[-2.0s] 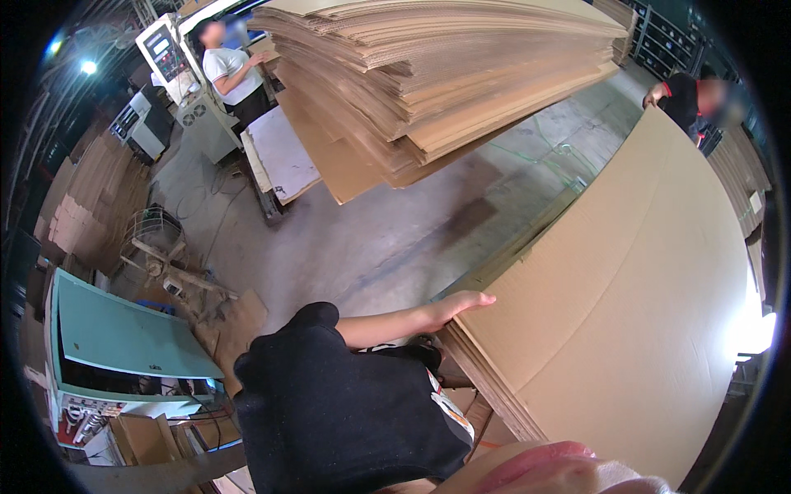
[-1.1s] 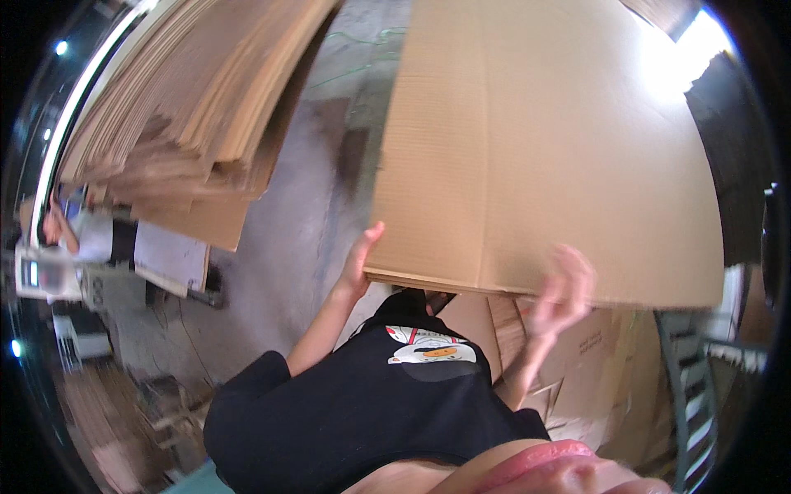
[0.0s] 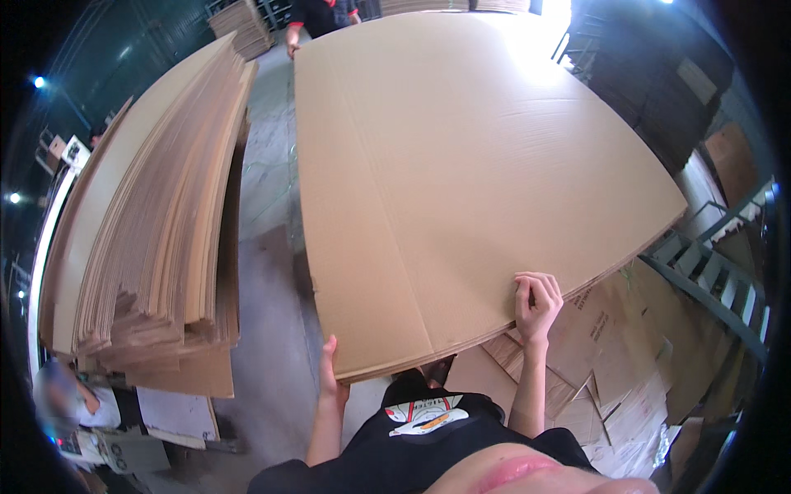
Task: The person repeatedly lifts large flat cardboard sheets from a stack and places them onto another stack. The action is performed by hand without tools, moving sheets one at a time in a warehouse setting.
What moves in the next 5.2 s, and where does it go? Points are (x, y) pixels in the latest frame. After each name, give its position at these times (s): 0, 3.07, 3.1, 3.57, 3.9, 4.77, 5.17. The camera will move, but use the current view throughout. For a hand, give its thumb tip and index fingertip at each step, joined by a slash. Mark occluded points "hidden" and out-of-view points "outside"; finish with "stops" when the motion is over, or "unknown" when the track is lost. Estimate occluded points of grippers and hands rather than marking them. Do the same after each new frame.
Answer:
right hand: (527, 281)/(523, 283) (508, 259)/(492, 269) (508, 268)/(494, 278) (489, 286)/(492, 299) stops

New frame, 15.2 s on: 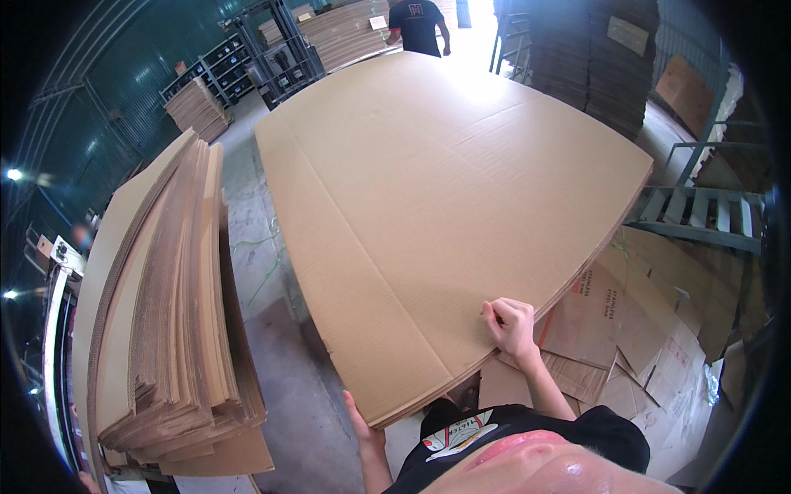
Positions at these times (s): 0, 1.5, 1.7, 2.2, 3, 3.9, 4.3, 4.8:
right hand: (485, 305)/(494, 317) (485, 305)/(493, 317) (479, 305)/(483, 310) (473, 308)/(476, 308) (478, 305)/(481, 308) (488, 307)/(487, 312) (491, 310)/(488, 315) (495, 314)/(489, 319)

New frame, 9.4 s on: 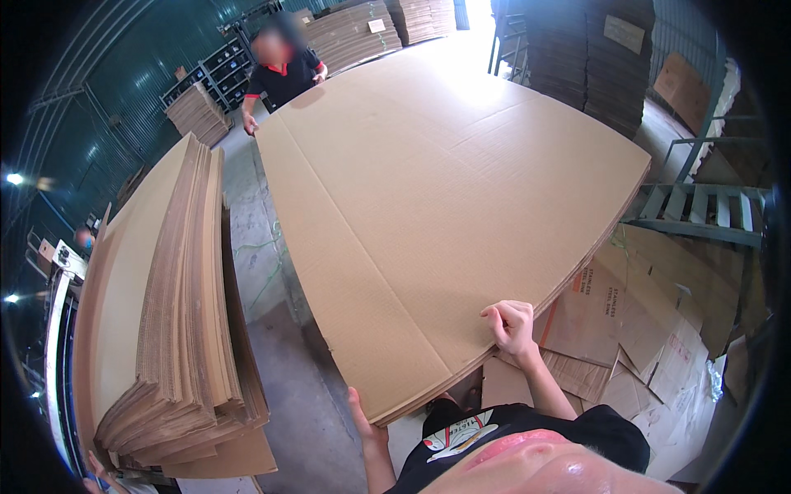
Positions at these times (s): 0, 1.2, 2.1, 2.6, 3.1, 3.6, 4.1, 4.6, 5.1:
bundle of large cardboard sheets: (429, 209) (386, 200) (303, 132) (132, 272) (100, 350) (96, 351) (108, 306) stops
bundle of large cardboard sheets: hidden hidden (219, 269) (219, 269) (219, 269) (219, 269) (219, 269) (342, 219) (355, 220)
left hand: (347, 392)/(366, 374) (322, 373)/(335, 362) (284, 358)/(295, 344) (195, 328)/(192, 300) (178, 417)/(180, 387) (142, 456)/(130, 454) (289, 383)/(260, 363) (379, 359)/(379, 353) (388, 373)/(386, 353)
right hand: (491, 307)/(487, 315) (597, 236)/(585, 250) outside unknown

